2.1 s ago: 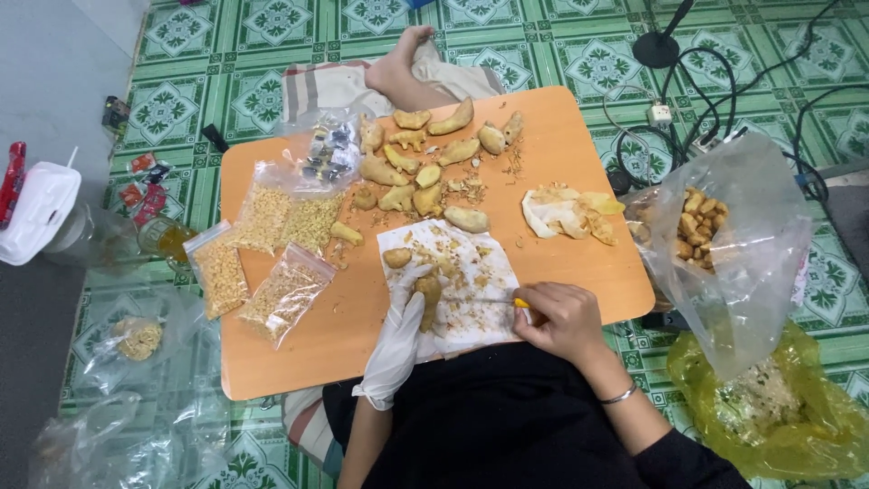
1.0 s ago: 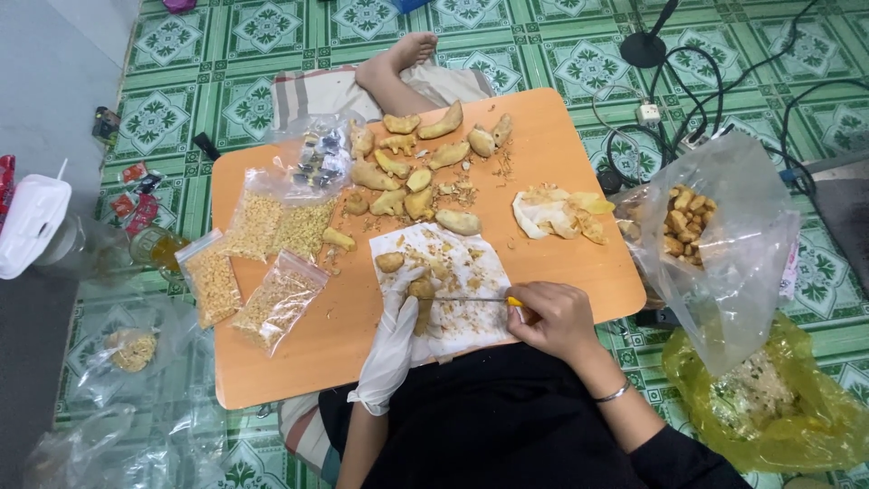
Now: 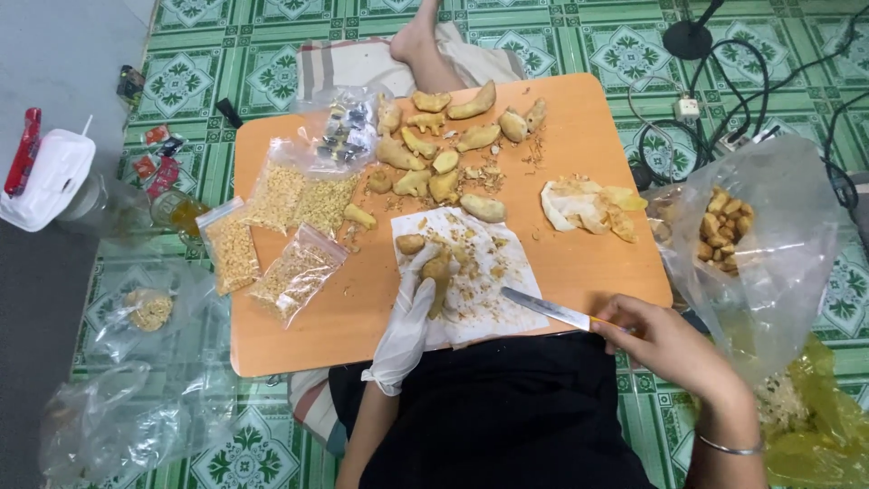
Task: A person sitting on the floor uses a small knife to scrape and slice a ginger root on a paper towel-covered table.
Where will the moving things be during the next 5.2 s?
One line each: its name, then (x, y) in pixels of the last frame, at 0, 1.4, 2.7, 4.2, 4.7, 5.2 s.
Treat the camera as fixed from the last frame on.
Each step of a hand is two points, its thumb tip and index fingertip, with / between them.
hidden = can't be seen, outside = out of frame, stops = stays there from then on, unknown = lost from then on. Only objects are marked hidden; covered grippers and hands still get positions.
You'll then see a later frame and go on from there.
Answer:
small knife with yellow handle: (565, 314) (490, 304) (490, 308) (491, 304) (471, 310) (502, 303)
branched ginger root: (436, 280) (422, 283) (421, 276) (410, 274) (403, 269) (402, 270)
left hand: (433, 287)/(436, 247) (388, 260)/(435, 290) (394, 271)/(413, 240) (382, 265)/(399, 239) (375, 264)/(397, 239) (374, 267)/(390, 239)
right hand: (600, 331)/(600, 335) (505, 310)/(501, 296) (502, 313)/(500, 300) (503, 314)/(501, 302) (497, 313)/(493, 302) (534, 314)/(530, 296)

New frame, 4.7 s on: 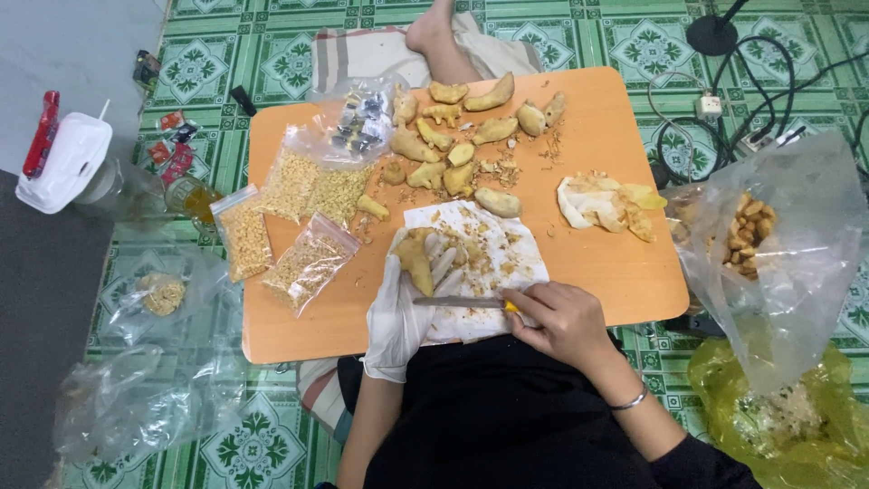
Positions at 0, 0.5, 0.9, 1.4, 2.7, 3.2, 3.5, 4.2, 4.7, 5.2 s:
small knife with yellow handle: (483, 303) (514, 297) (491, 317) (478, 321) (493, 271) (487, 282) (484, 285) (485, 283) (500, 267) (508, 255)
branched ginger root: (415, 259) (414, 261) (404, 254) (400, 252) (414, 272) (419, 272) (417, 271) (417, 273) (414, 271) (423, 282)
left hand: (387, 254)/(410, 229) (386, 257)/(403, 229) (391, 263)/(379, 226) (388, 265)/(374, 225) (388, 250)/(416, 230) (397, 250)/(426, 235) (396, 246)/(425, 240) (394, 247)/(425, 239) (390, 260)/(410, 247) (399, 268)/(420, 271)
right hand: (509, 307)/(506, 296) (547, 310)/(544, 291) (513, 327)/(507, 310) (509, 337)/(499, 316) (513, 288)/(509, 269) (502, 295)/(502, 280) (505, 295)/(505, 284) (504, 295)/(506, 284) (525, 284)/(517, 269) (533, 279)/(524, 259)

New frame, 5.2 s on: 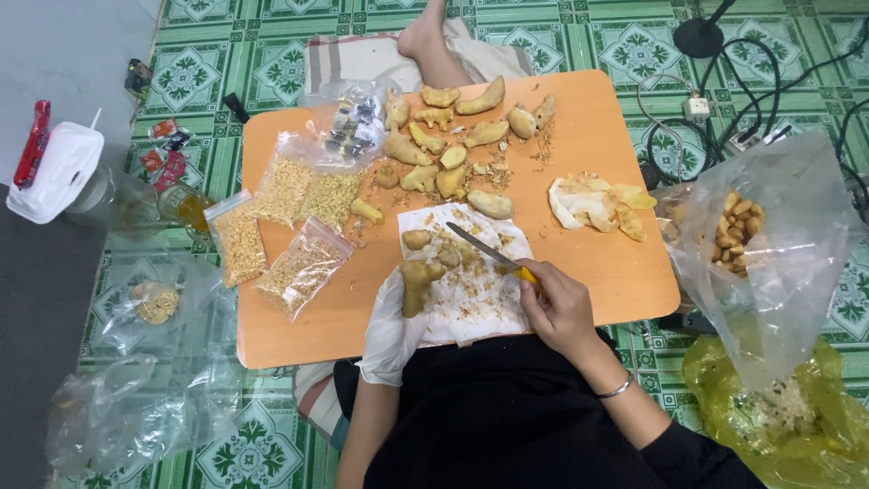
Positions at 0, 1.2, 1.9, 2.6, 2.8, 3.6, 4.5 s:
small knife with yellow handle: (500, 257) (496, 259) (483, 277) (486, 282) (479, 282) stops
branched ginger root: (417, 284) (410, 266) (408, 259) (412, 262) stops
left hand: (393, 271)/(413, 274) (400, 274)/(396, 236) (392, 269)/(390, 252) (398, 273)/(405, 236) stops
right hand: (525, 279)/(515, 260) (524, 280)/(514, 263) (503, 288)/(506, 279) (502, 291)/(507, 280) (501, 293)/(504, 281) stops

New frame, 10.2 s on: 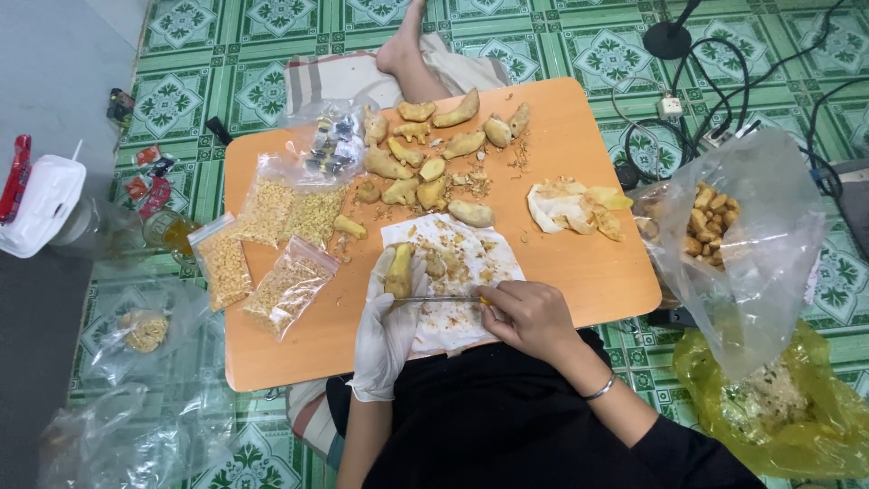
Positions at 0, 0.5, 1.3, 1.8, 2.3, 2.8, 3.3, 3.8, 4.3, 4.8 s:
small knife with yellow handle: (459, 299) (459, 299) (459, 287) (463, 297) (461, 298) (477, 279) (475, 262) (471, 260) (468, 284) (476, 276)
left hand: (395, 298)/(389, 248) (393, 297)/(389, 248) (388, 296)/(381, 247) (394, 292)/(381, 247) (386, 287)/(382, 247) (376, 283)/(387, 246) (375, 291)/(389, 250) (411, 292)/(383, 243) (385, 281)/(388, 246) (385, 287)/(383, 250)
right hand: (482, 304)/(481, 292) (483, 303)/(482, 293) (485, 297)/(484, 287) (481, 305)/(480, 290) (482, 307)/(480, 290) (499, 296)/(494, 273) (507, 282)/(503, 260) (505, 282)/(503, 265) (491, 290)/(500, 282) (497, 284)/(504, 279)

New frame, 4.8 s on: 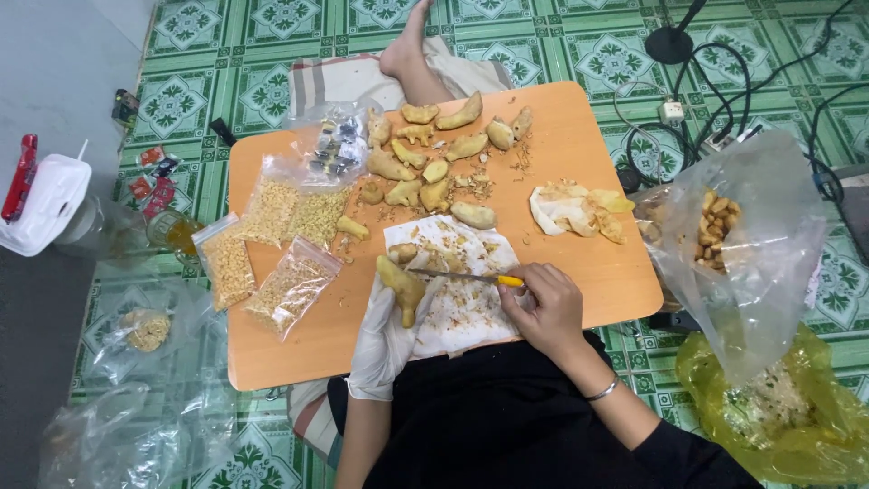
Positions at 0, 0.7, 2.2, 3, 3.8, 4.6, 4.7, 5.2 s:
small knife with yellow handle: (478, 277) (476, 278) (466, 296) (470, 300) (467, 298) (466, 304) stops
left hand: (387, 288)/(385, 250) (380, 293)/(393, 269) (373, 275)/(406, 258) (351, 281)/(400, 243) (365, 285)/(396, 249) (416, 312)/(399, 258) stops
right hand: (499, 286)/(506, 280) (497, 287)/(505, 280) (489, 302)/(505, 295) (487, 305)/(506, 300) (484, 303)/(505, 300) (487, 310)/(507, 304) stops

